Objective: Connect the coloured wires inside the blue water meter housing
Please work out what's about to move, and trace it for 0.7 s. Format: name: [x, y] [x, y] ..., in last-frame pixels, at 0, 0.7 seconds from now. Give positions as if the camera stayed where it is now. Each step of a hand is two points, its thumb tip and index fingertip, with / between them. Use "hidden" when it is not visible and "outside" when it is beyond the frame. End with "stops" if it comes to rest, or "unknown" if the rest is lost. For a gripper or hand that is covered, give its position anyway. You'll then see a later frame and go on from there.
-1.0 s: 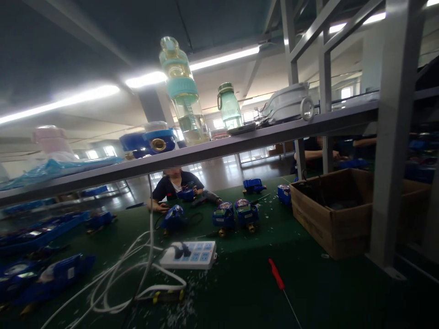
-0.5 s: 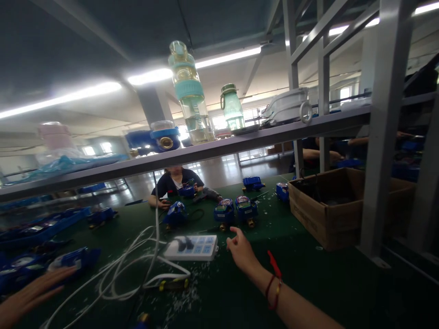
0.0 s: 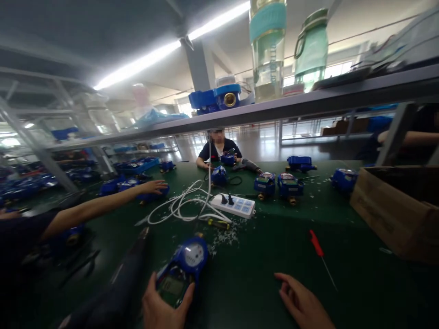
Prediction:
left hand: [186, 280]/[150, 278] [180, 291]/[158, 272]
right hand: [283, 290]/[274, 277] [282, 301]/[275, 290]

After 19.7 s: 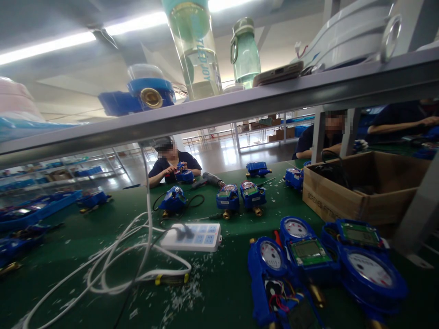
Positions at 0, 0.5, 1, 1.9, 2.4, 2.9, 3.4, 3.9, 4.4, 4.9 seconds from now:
blue water meter with exposed coloured wires: [276, 285] [276, 285] [276, 285] [270, 284] outside outside outside outside outside outside

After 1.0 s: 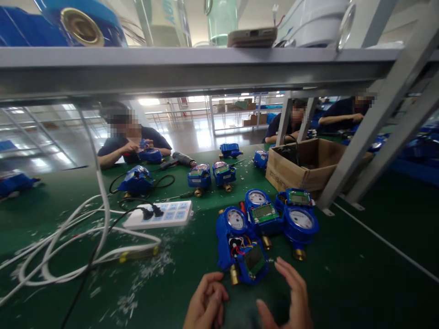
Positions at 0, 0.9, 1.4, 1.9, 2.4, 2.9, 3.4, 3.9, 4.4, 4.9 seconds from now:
blue water meter with exposed coloured wires: [239, 245] [234, 243] [229, 291] [229, 318] [237, 315] [231, 314] [226, 316] [228, 318] [233, 319] [237, 312]
left hand: [221, 287]/[223, 278] [231, 211]/[230, 207] [215, 265]/[211, 254] outside/[186, 310] [242, 322]/[229, 287] [224, 296]/[221, 280] [226, 284]/[225, 283] [237, 317]/[215, 286] outside/[245, 323] outside
right hand: [265, 296]/[276, 269] [254, 275]/[267, 247] outside/[277, 275] [256, 308]/[248, 279] [246, 285]/[240, 279] [238, 263]/[231, 264] [254, 318]/[234, 259] [254, 314]/[241, 272] [269, 326]/[255, 269] outside/[267, 295]

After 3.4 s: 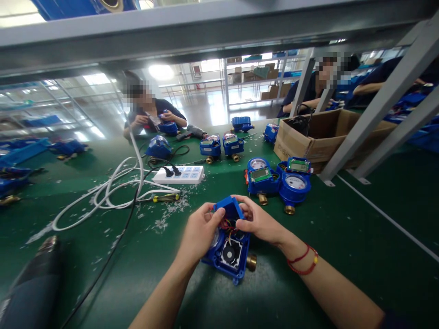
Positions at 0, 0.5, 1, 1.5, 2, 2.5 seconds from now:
blue water meter with exposed coloured wires: [226, 243] [228, 243] [230, 244] [231, 241] [235, 252] [244, 271]
left hand: [223, 208]/[223, 211] [228, 226]/[216, 212] [228, 236]/[233, 229] [229, 254]/[238, 252] [232, 299]/[227, 274] [238, 305]/[242, 301]
right hand: [238, 223]/[231, 199] [239, 223]/[235, 206] [249, 231]/[246, 205] [253, 247]/[251, 218] [260, 289]/[251, 238] [264, 313]/[259, 254]

